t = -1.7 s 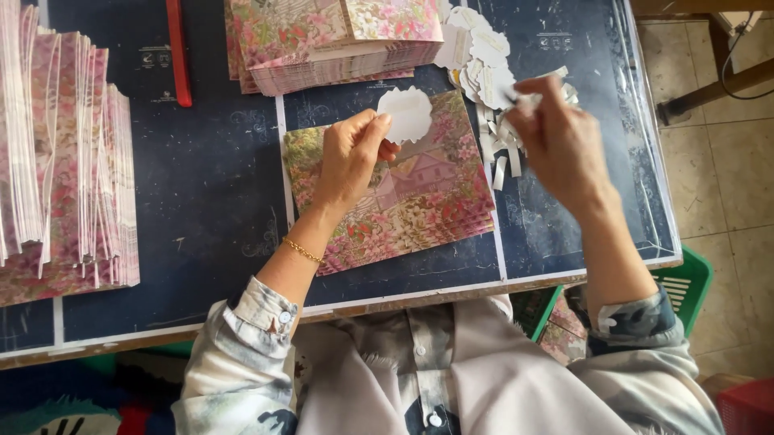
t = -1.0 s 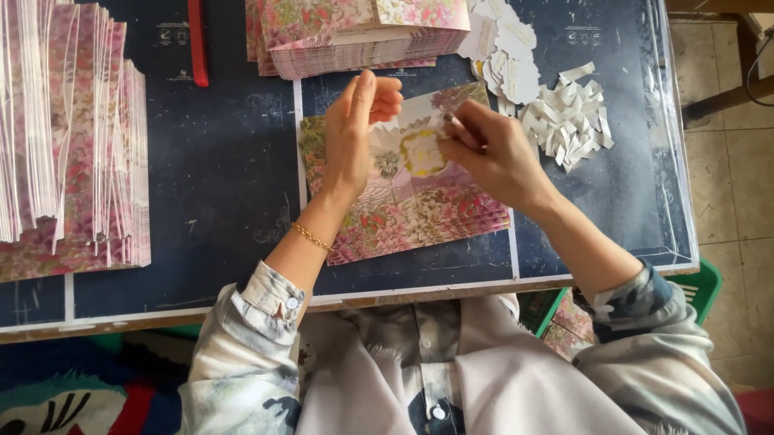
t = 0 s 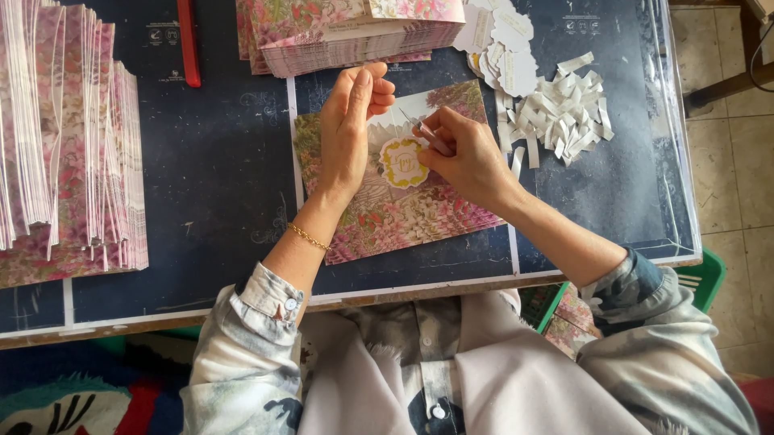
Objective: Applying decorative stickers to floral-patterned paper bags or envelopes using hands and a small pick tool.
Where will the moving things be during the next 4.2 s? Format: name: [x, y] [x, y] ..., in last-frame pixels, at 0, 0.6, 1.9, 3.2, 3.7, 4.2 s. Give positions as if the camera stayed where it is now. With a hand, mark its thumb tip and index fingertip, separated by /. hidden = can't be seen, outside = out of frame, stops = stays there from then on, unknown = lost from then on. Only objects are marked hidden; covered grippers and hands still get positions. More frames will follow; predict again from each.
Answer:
small pick tool: [429, 137] [422, 135] [486, 161] [456, 175] [448, 188] [447, 189]
bundle of floral cards: [400, 173] [400, 173] [392, 176] hidden hidden outside
left hand: [364, 75]/[385, 69] [372, 89]/[387, 75] [345, 187]/[312, 139] unknown
right hand: [425, 151]/[433, 143] [426, 150]/[441, 150] [469, 184]/[499, 120] [462, 177]/[450, 160] [448, 187]/[443, 163] [450, 189]/[443, 164]

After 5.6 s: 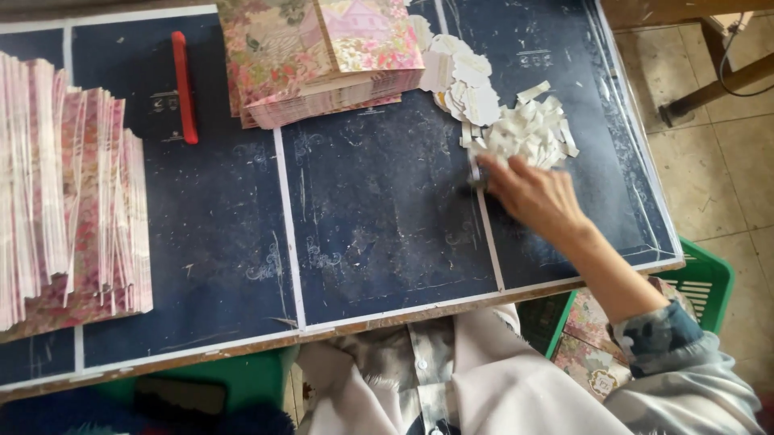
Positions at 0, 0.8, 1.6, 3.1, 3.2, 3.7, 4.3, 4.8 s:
small pick tool: [481, 181] [593, 106] [544, 94] [444, 189] [446, 189] [495, 80] [553, 50] [421, 149]
floral gatefold card: [322, 36] [334, 45] [361, 56] [408, 217] stops
white and gold sticker: hidden hidden hidden hidden hidden hidden [505, 62] [416, 137]
right hand: [491, 181]/[481, 158] [576, 108]/[582, 92] [541, 100]/[540, 96] [452, 192]/[445, 181] [446, 193]/[442, 183] [487, 86]/[503, 95] [518, 69]/[531, 58] [431, 160]/[417, 132]

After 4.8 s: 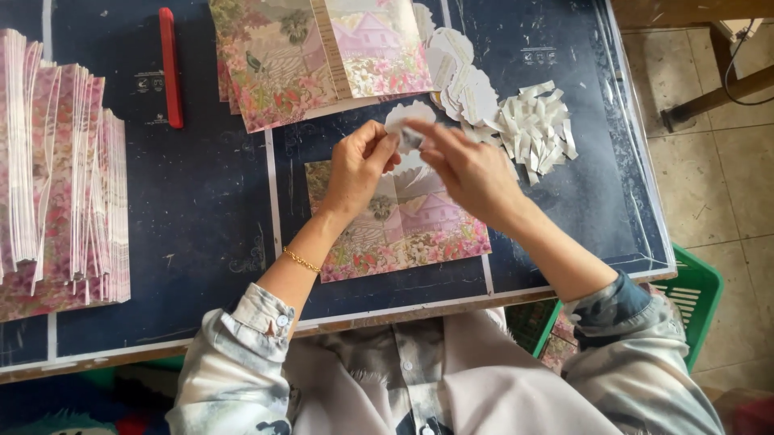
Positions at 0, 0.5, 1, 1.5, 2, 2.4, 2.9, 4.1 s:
small pick tool: [414, 139] [431, 145] [450, 151] [425, 180] [420, 183] [422, 181] [416, 191] [457, 191]
white and gold sticker: [409, 126] [414, 136] [426, 147] [400, 206] [398, 206] [397, 205] [397, 206] hidden
floral gatefold card: [324, 51] [324, 51] [324, 51] [324, 51] [324, 51] [324, 51] [324, 51] [389, 205]
left hand: [400, 139]/[399, 155] [400, 141]/[402, 163] [381, 129]/[399, 149] [378, 135]/[388, 123] [371, 172]/[383, 133] [377, 191]/[386, 138] [352, 147]/[361, 135] [399, 261]/[373, 200]
right hand: [423, 151]/[410, 121] [504, 125]/[517, 116] [436, 151]/[455, 165] [413, 201]/[447, 195] [411, 201]/[413, 188] [407, 206]/[407, 185] [408, 204]/[417, 195] [454, 206]/[455, 176]

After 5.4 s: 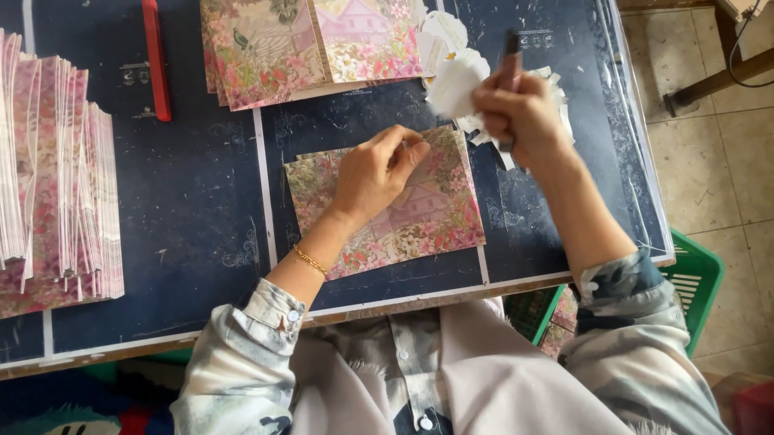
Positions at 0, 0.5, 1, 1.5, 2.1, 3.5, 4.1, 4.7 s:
small pick tool: [509, 75] [475, 101] [443, 127] [412, 151] [406, 173] [500, 177] [496, 192] [457, 203]
floral gatefold card: [387, 203] [387, 203] [387, 203] [387, 203] [387, 203] [387, 203] [364, 194] [362, 197]
white and gold sticker: [455, 89] [413, 117] [415, 120] [402, 128] [380, 197] [376, 193] [368, 195] [361, 194]
left hand: [426, 147]/[417, 150] [401, 141]/[395, 160] [405, 141]/[397, 162] [396, 139]/[398, 163] [352, 105]/[370, 118] [330, 201]/[297, 153] [314, 223]/[276, 175] [314, 220]/[273, 175]
right hand: [475, 102]/[487, 103] [430, 144]/[401, 116] [539, 111]/[539, 76] [422, 140]/[426, 143] [396, 188]/[409, 182] [462, 188]/[479, 165] [474, 207]/[480, 178] [464, 228]/[457, 209]

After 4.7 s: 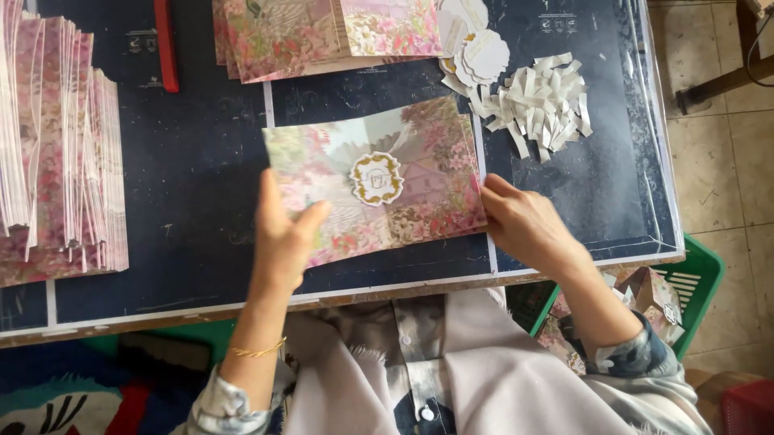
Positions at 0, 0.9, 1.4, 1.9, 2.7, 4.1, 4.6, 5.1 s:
small pick tool: [474, 193] [410, 208] [413, 213] [485, 203] [502, 40] hidden hidden [474, 140]
floral gatefold card: [377, 181] [403, 197] [403, 197] hidden hidden hidden hidden hidden
white and gold sticker: [376, 179] [409, 186] [409, 186] hidden hidden hidden hidden hidden
floral gatefold card: [334, 29] [334, 29] [379, 91] [397, 187] stops
white and gold sticker: hidden hidden hidden hidden [485, 62] [436, 133] [430, 127] [432, 151]
left hand: [329, 202]/[289, 154] [373, 180]/[373, 158] [370, 148]/[387, 118] [409, 263]/[374, 181] [387, 147]/[411, 125] [426, 146]/[413, 162] [412, 133]/[405, 167] [362, 104]/[386, 130]
right hand: [478, 218]/[472, 198] [413, 225]/[401, 175] [417, 224]/[417, 194] [467, 226]/[456, 186] [480, 75]/[515, 55] [460, 151]/[437, 119] [529, 119]/[527, 91] [448, 158]/[467, 160]

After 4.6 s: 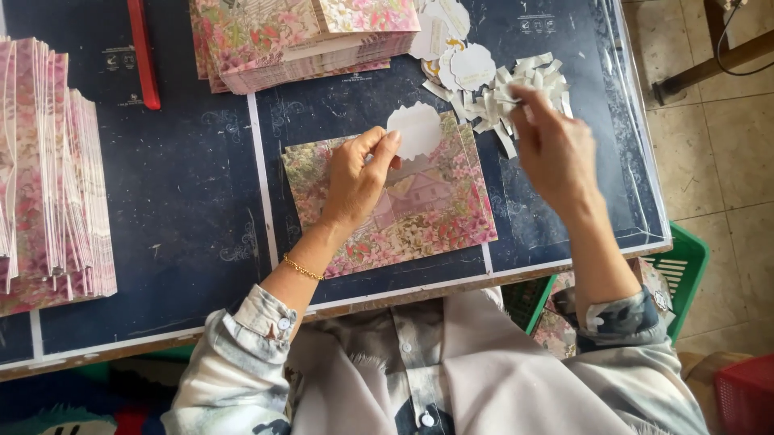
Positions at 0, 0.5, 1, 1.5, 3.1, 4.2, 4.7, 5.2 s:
small pick tool: hidden [458, 140] [418, 176] [415, 174] [407, 257] [484, 51] [461, 122] [416, 174]
white and gold sticker: [414, 130] [417, 154] [389, 194] [386, 192] [388, 192] hidden hidden hidden
floral gatefold card: [310, 22] [310, 22] [310, 22] [310, 22] hidden [383, 189] stops
white and gold sticker: [472, 66] [472, 66] [472, 66] [472, 66] [472, 66] [465, 74] [406, 141] [380, 175]
left hand: [396, 137]/[391, 171] [344, 111]/[370, 135] [346, 112]/[362, 119] [366, 211]/[358, 166] unknown
right hand: [512, 117]/[508, 90] [434, 160]/[452, 161] [406, 192]/[438, 186] [404, 198]/[399, 167] [415, 234]/[409, 225] [467, 87]/[490, 54] [428, 130]/[439, 137] [428, 190]/[408, 161]

